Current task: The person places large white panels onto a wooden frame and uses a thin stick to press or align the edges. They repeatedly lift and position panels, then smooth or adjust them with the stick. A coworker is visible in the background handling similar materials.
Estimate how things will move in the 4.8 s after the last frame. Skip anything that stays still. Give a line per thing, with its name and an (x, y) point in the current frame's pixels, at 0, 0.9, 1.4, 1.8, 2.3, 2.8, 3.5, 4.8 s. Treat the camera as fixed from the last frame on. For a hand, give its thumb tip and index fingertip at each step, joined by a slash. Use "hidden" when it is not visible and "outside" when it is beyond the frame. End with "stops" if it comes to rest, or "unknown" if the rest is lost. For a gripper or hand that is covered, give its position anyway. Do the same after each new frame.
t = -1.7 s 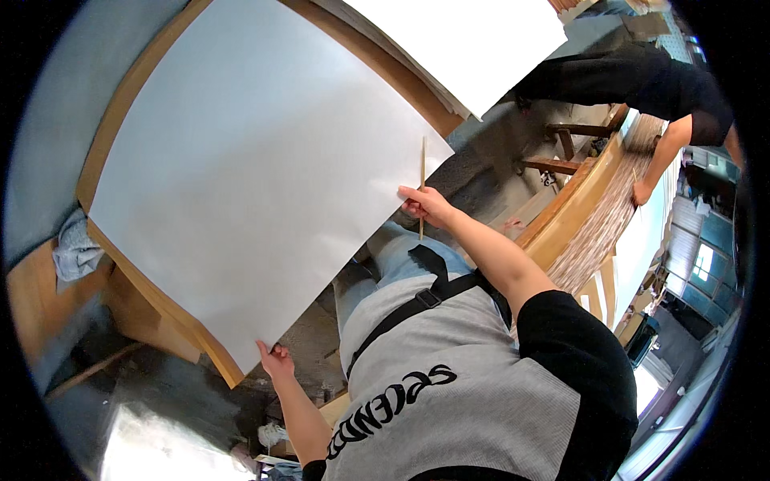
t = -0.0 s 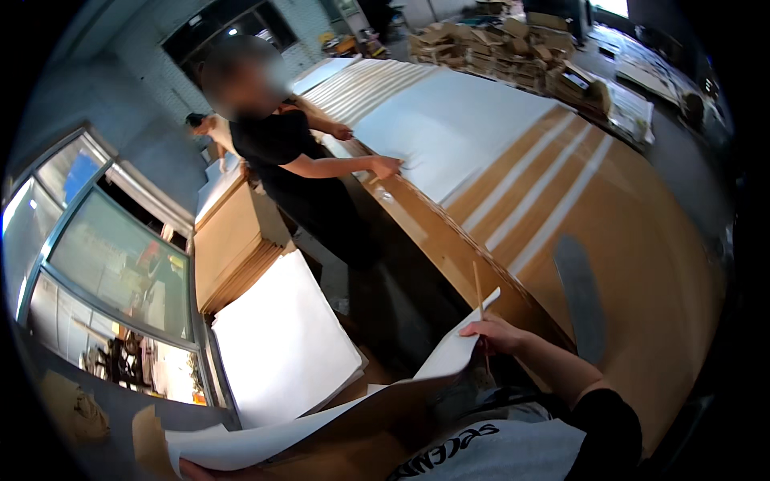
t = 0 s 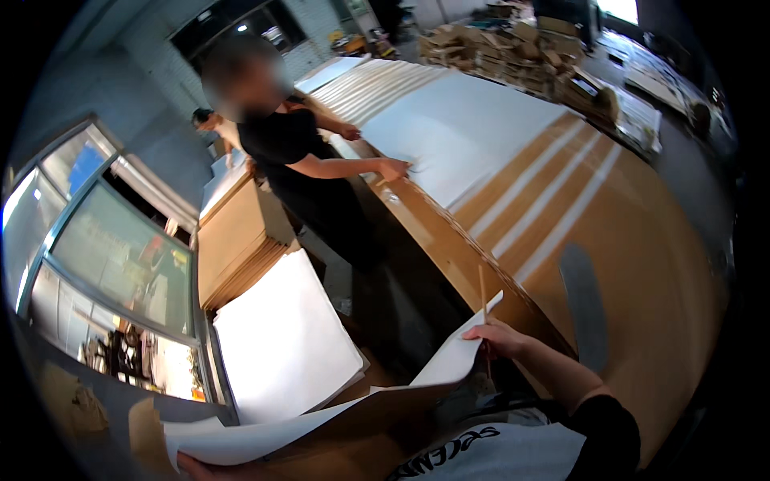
large white sheet with brown paper backing: (334, 421) (281, 262) (225, 170) (281, 98) (407, 58) (460, 126) (463, 124) (442, 125)
thin wooden stick: (485, 317) (482, 200) (355, 89) (406, 139) (450, 189) (479, 224) (479, 232) (477, 236)
left hand: (184, 460)/(167, 425) (154, 274)/(141, 267) (130, 217)/(125, 206) unknown
right hand: (467, 337)/(473, 345) (460, 220)/(460, 236) (339, 92)/(336, 115) outside (557, 85)/(560, 67) (482, 209)/(489, 215) (486, 220)/(490, 225) (486, 223)/(489, 228)

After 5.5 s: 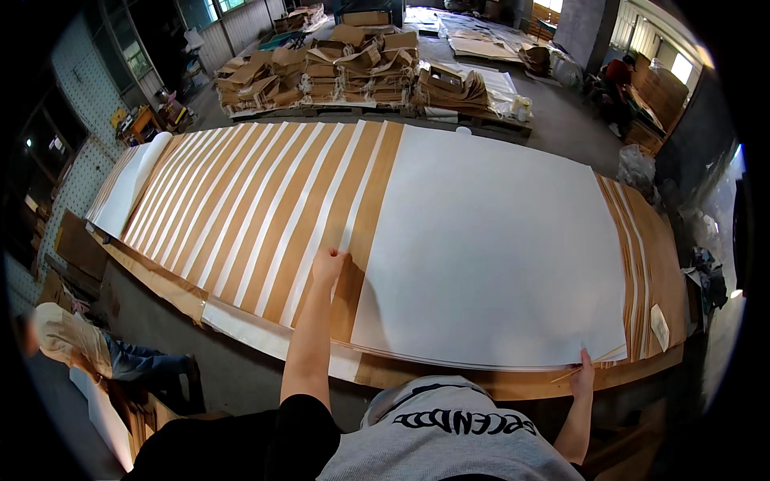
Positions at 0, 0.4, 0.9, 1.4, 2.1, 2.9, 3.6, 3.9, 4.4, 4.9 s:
large white sheet with brown paper backing: (481, 247) (475, 257) (464, 266) (467, 270) (465, 274) (475, 281) (494, 282) (497, 285) (506, 271) (513, 271)
thin wooden stick: (587, 363) (590, 365) (592, 364) (592, 364) (592, 364) (591, 366) (586, 368) (587, 366) (584, 363) (574, 378)
left hand: (345, 254)/(341, 261) (334, 248)/(326, 244) (325, 281)/(316, 280) (325, 298)/(319, 293) (332, 308)/(322, 302) (331, 299)/(329, 295) (401, 359)/(401, 354) stops
right hand: (586, 351)/(581, 349) (589, 352)/(584, 349) (591, 348)/(586, 345) (591, 348)/(586, 345) (591, 348)/(586, 345) (588, 352)/(584, 347) (580, 356)/(576, 352) (579, 354)/(572, 353) (578, 352)/(571, 360) (583, 360)/(570, 363)

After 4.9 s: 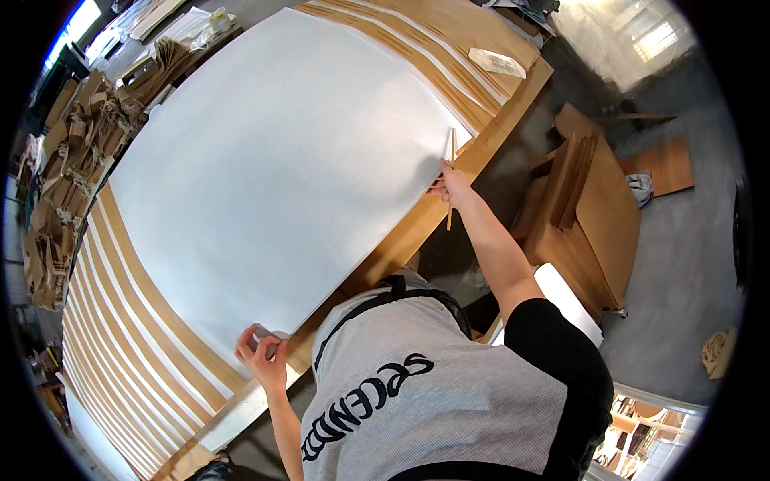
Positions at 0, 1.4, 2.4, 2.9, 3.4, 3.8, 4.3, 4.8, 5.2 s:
large white sheet with brown paper backing: (277, 174) (235, 235) (238, 239) (274, 200) (287, 198) (284, 197) (299, 191) (291, 194) (251, 195)
thin wooden stick: (451, 179) (288, 245) (335, 252) (431, 169) (470, 180) (456, 181) (453, 167) (447, 166) (459, 169)
left hand: (282, 345)/(276, 345) (254, 347)/(256, 342) (215, 374)/(208, 376) (209, 374)/(217, 374) (244, 366)/(252, 362) (236, 362)/(239, 361) (238, 360)/(242, 360) (241, 360)/(242, 361) (244, 350)/(249, 353)
right hand: (441, 159)/(432, 172) (295, 242)/(292, 237) (341, 250)/(339, 243) (442, 173)/(440, 167) (470, 183)/(469, 181) (441, 184)/(438, 191) (434, 161)/(438, 171) (430, 164)/(433, 173) (439, 161)/(444, 168)

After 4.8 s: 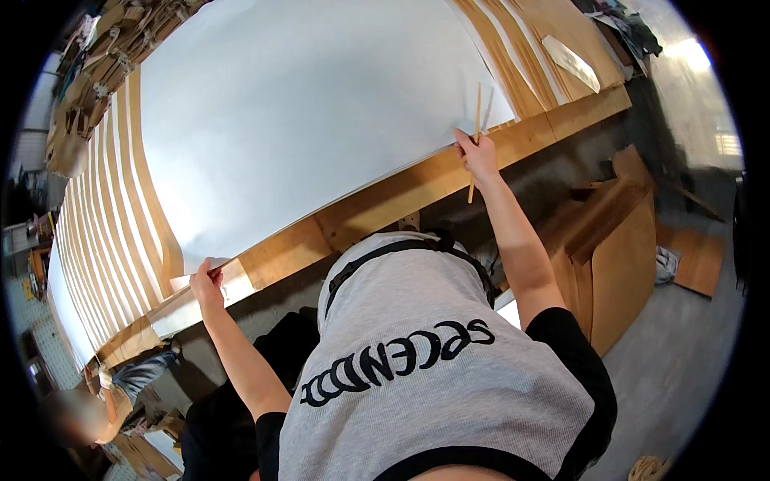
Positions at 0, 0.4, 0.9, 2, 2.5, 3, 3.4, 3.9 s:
large white sheet with brown paper backing: (301, 114) (261, 105) (267, 96) (295, 106) (287, 108) (248, 123) (240, 127) (249, 108)
thin wooden stick: (475, 143) (488, 151) (496, 126) (481, 104) (479, 103) (502, 123) (509, 134) (503, 124)
left hand: (206, 260)/(207, 261) (210, 251)/(215, 256) (210, 256)/(219, 256) (200, 262)/(204, 264) (202, 265)/(208, 267) (199, 264)/(203, 269) (191, 276)/(193, 279) (192, 275)/(199, 280)
right hand: (457, 133)/(459, 144) (469, 134)/(472, 144) (485, 139)/(484, 125) (477, 121)/(479, 116) (469, 117)/(471, 109) (485, 105)/(485, 108) (497, 107)/(493, 112) (485, 115)/(489, 113)

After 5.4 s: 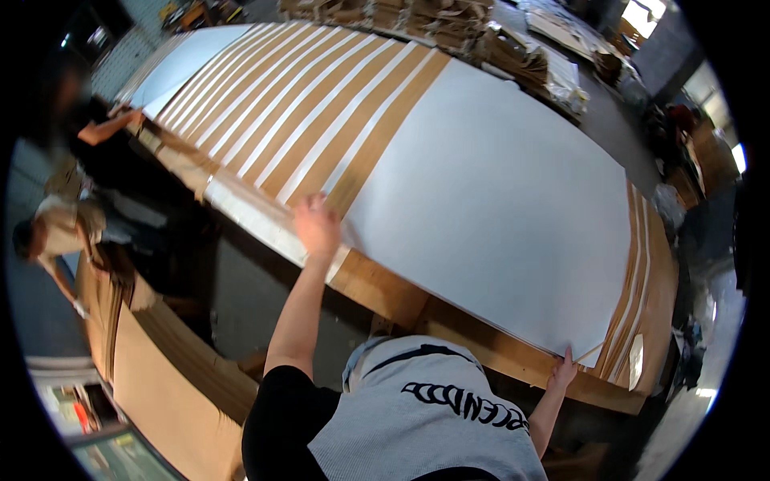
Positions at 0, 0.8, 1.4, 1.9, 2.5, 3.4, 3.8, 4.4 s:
large white sheet with brown paper backing: (487, 204) (487, 198) (486, 194) (535, 240) (539, 239) (493, 203) (478, 180) (531, 219)
thin wooden stick: (573, 363) (575, 360) (568, 359) (556, 382) (579, 381) (485, 281) (394, 220) (519, 322)
left hand: (334, 212)/(328, 201) (340, 195)/(334, 200) (331, 194)/(326, 197) (405, 278)/(410, 264) (394, 276)/(401, 261) (381, 245)/(383, 252) (376, 254)/(376, 260) (357, 241)/(360, 254)
right hand: (571, 346)/(571, 349) (572, 346)/(573, 347) (566, 347)/(570, 346) (575, 359)/(568, 358) (581, 372)/(579, 372) (483, 281)/(478, 270) (374, 230)/(367, 217) (514, 306)/(516, 302)

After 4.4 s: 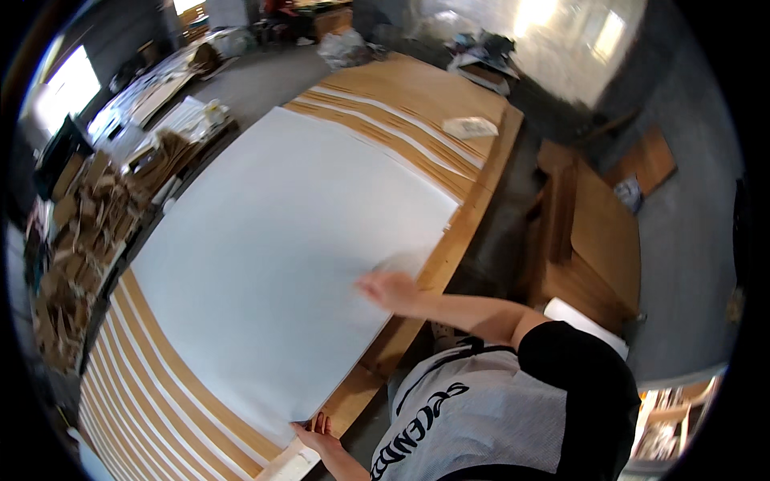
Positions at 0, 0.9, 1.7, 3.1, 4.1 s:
large white sheet with brown paper backing: (283, 259) (381, 174) hidden hidden hidden
thin wooden stick: (385, 289) (539, 285) (569, 216) (601, 202) (605, 200)
left hand: (287, 424)/(301, 419) (458, 253)/(458, 257) (523, 150)/(522, 154) (559, 143)/(557, 145) (568, 174)/(564, 177)
right hand: (368, 294)/(364, 287) (537, 281)/(534, 285) (569, 216)/(566, 219) (601, 201)/(600, 203) (605, 199)/(604, 202)

